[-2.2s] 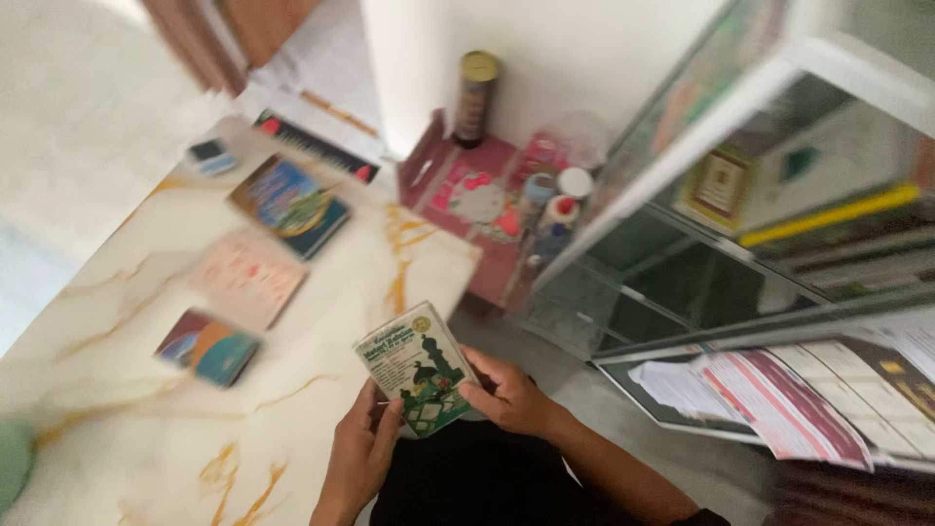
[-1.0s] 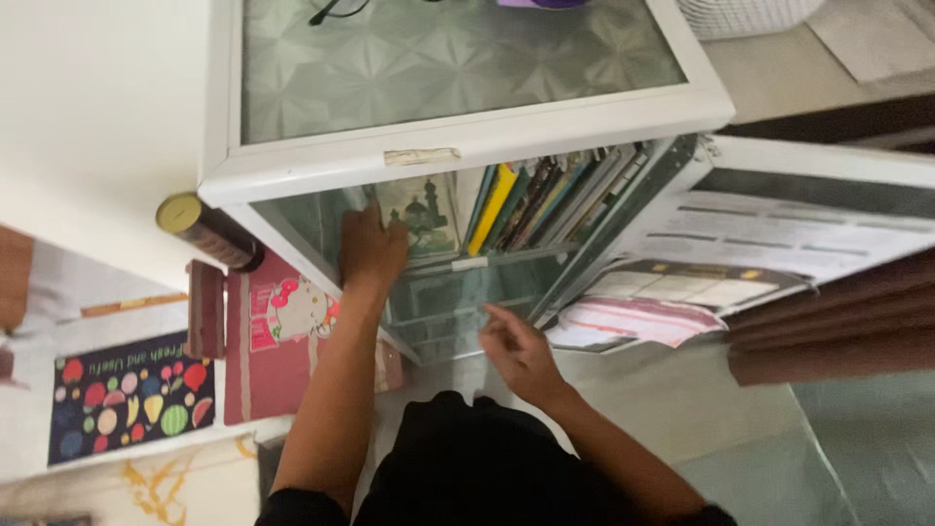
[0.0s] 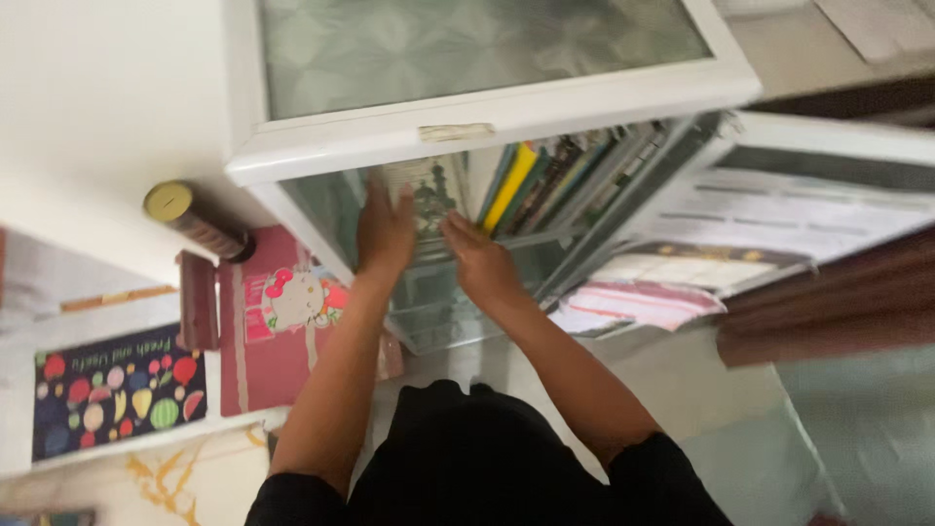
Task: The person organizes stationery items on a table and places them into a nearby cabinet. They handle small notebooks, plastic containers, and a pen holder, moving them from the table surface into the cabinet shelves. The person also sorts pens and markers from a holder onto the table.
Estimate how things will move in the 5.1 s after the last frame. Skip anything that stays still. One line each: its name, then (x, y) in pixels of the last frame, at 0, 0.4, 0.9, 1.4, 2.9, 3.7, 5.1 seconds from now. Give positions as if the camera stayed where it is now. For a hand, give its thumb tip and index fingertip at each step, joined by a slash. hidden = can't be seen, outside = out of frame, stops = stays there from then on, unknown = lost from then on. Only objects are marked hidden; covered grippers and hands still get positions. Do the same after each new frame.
green and white mosque-cover book: (431, 197) (390, 257) stops
pale pink notebook: outside outside outside outside outside outside (361, 327)
left hand: (407, 182)/(374, 162) (368, 417)/(373, 415) outside outside outside outside (351, 378)/(317, 337)
right hand: (468, 250)/(444, 219) (442, 368)/(441, 360) (369, 419)/(362, 414) outside outside outside (426, 355)/(419, 332)

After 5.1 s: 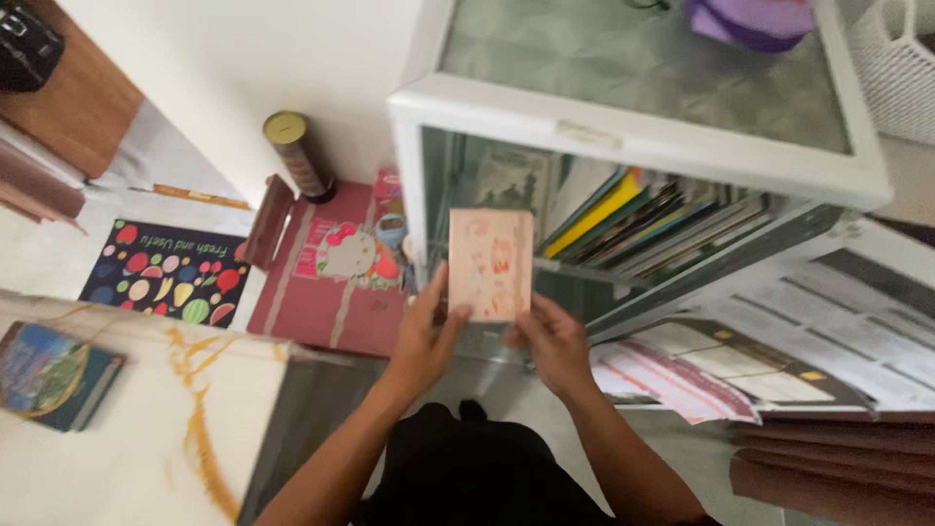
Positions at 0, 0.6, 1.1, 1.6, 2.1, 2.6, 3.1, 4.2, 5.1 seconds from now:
pale pink notebook: (489, 264) (552, 195) (570, 173) (574, 178) (553, 195) stops
larger blue and teal book: (56, 377) (56, 377) (56, 377) (56, 377) (56, 377) (56, 377) (56, 377) (101, 453) (137, 466)
left hand: (463, 309)/(443, 265) (533, 200)/(510, 179) (541, 167)/(525, 142) (560, 190)/(529, 150) (420, 345)/(428, 338) (225, 432)/(196, 415) (268, 440)/(247, 401) (155, 457)/(146, 432) (190, 460)/(165, 441)
right hand: (522, 317)/(518, 296) (563, 264)/(570, 235) (575, 246)/(562, 193) (574, 256)/(577, 215) (502, 335)/(502, 321) (360, 395)/(351, 384) (177, 379)/(157, 326) (221, 411)/(201, 379) (216, 428)/(210, 399)

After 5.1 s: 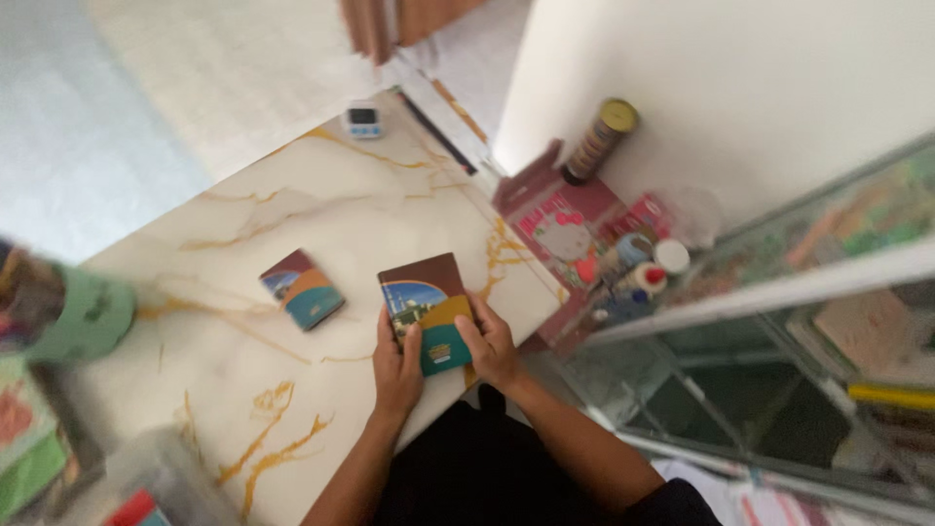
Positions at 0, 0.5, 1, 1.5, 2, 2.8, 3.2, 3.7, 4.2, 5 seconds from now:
larger blue and teal book: (427, 314) (637, 327) (848, 400) outside (911, 299) outside outside stops
small maroon and blue pocket book: (301, 289) (301, 289) (301, 289) (301, 289) (301, 289) (301, 289) (301, 289) (301, 289) (325, 265) (397, 310)
left hand: (412, 329)/(392, 299) (579, 374)/(582, 317) (739, 351)/(740, 368) (853, 306)/(820, 258) (816, 262)/(803, 256) (852, 281)/(841, 252) (774, 363)/(784, 338) (436, 319)/(422, 306) (329, 284)/(294, 272) (410, 338)/(370, 297)
right hand: (460, 318)/(455, 290) (576, 379)/(612, 349) (781, 466)/(809, 410) (836, 376)/(869, 356) (853, 338)/(864, 320) (853, 351)/(870, 330) (735, 384)/(743, 374) (629, 349)/(633, 341) (379, 286)/(382, 247) (407, 344)/(404, 279)

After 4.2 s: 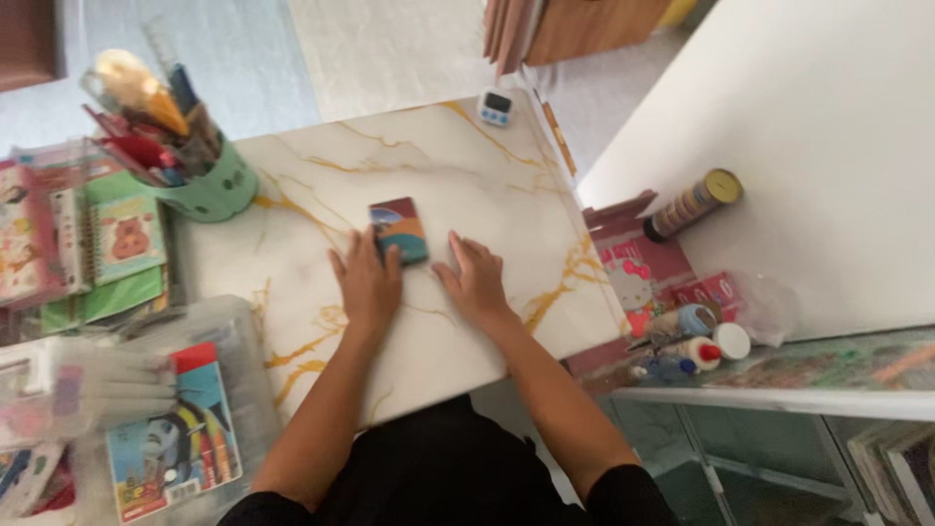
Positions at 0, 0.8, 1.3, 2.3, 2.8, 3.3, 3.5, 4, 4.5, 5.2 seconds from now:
small maroon and blue pocket book: (397, 231) (451, 289) (434, 305) (409, 313) (589, 336) (805, 440) (900, 464) outside outside outside
left hand: (394, 249)/(369, 228) (460, 318)/(436, 270) (423, 309)/(406, 275) (429, 319)/(427, 278) (576, 317)/(574, 266) (759, 424)/(760, 375) (862, 441)/(862, 406) outside outside (560, 366)/(551, 352)
right hand: (437, 266)/(452, 233) (451, 324)/(466, 266) (457, 329)/(469, 279) (424, 368)/(424, 306) (594, 368)/(590, 339) (746, 471)/(792, 457) (818, 495)/(868, 487) outside outside (712, 424)/(717, 420)

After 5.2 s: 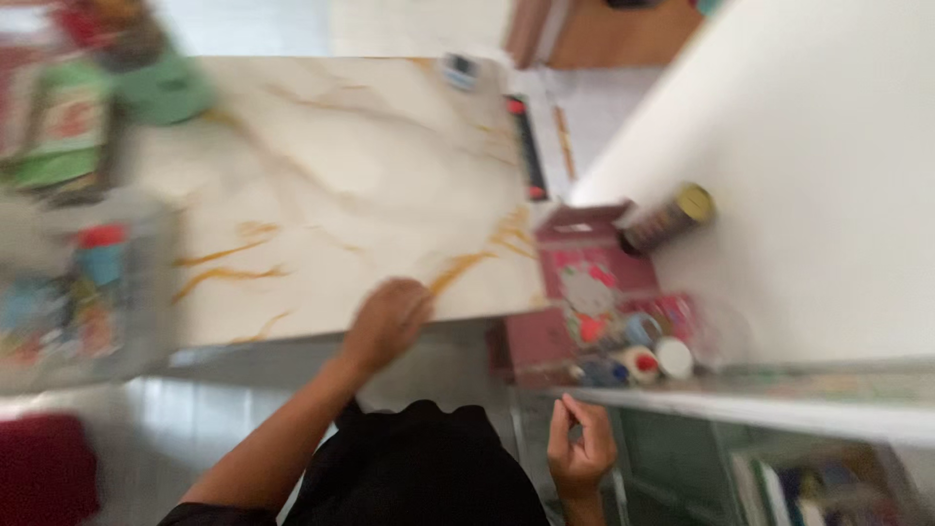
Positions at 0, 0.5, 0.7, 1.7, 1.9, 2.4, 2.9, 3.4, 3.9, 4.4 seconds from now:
translucent oil pastel case with blue label: (73, 297) (73, 297) (73, 297) (129, 291) (138, 272) (170, 267) (176, 269) (176, 289) (168, 251) (157, 279)
clear plastic box of markers: outside outside outside outside (70, 136) (184, 106) (74, 87) stops
left hand: (431, 307)/(428, 293) (319, 308)/(318, 273) (263, 324)/(271, 299) (74, 340)/(27, 340) (87, 339)/(44, 334) (114, 302)/(86, 291) (79, 266)/(91, 256) (111, 267)/(115, 244) (22, 249)/(7, 193) (130, 316)/(140, 284)
right hand: (560, 402)/(566, 398) (347, 289)/(353, 265) (343, 283)/(350, 260) (59, 240)/(77, 133) (171, 207)/(207, 116) (298, 182)/(358, 121) (255, 280)/(285, 252) (188, 289)/(231, 266) (196, 290)/(256, 257) (126, 303)/(192, 267)

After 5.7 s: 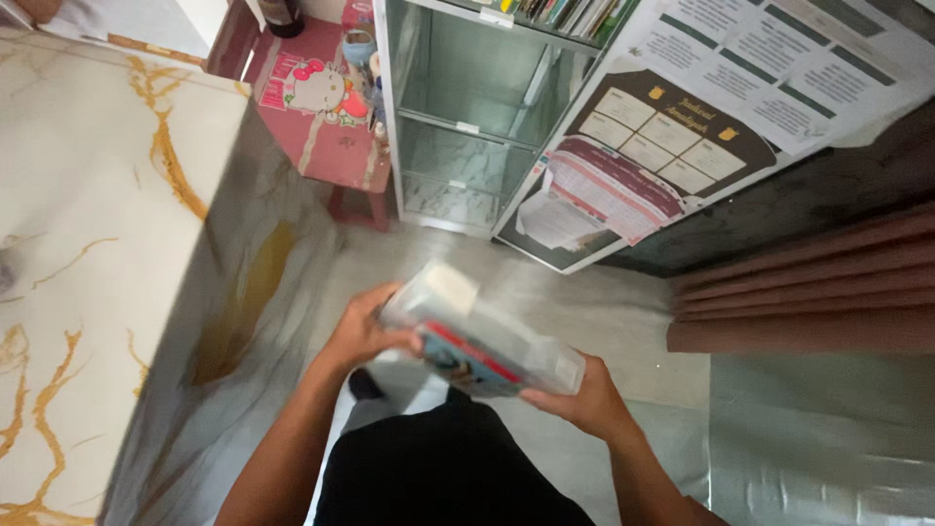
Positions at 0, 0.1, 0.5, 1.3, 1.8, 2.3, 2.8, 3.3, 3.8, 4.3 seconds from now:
translucent oil pastel case with blue label: (479, 339) (489, 313) (508, 259) (529, 151) (538, 137) (549, 131) (553, 130) (541, 136) (547, 140) (546, 148)
left hand: (421, 339)/(413, 291) (437, 301)/(427, 256) (391, 311)/(385, 297) (367, 317)/(364, 329) (379, 278)/(379, 298) (385, 297)/(387, 316) (386, 286)/(386, 303) (386, 299)/(383, 320) (395, 279)/(390, 305) (380, 305)/(374, 330)
right hand: (526, 397)/(529, 357) (526, 372)/(533, 346) (516, 290)/(527, 292) (521, 165)/(535, 165) (535, 146)/(557, 163) (549, 145)/(564, 157) (547, 151)/(563, 164) (540, 150)/(558, 167) (546, 153)/(552, 170) (539, 169)/(547, 181)

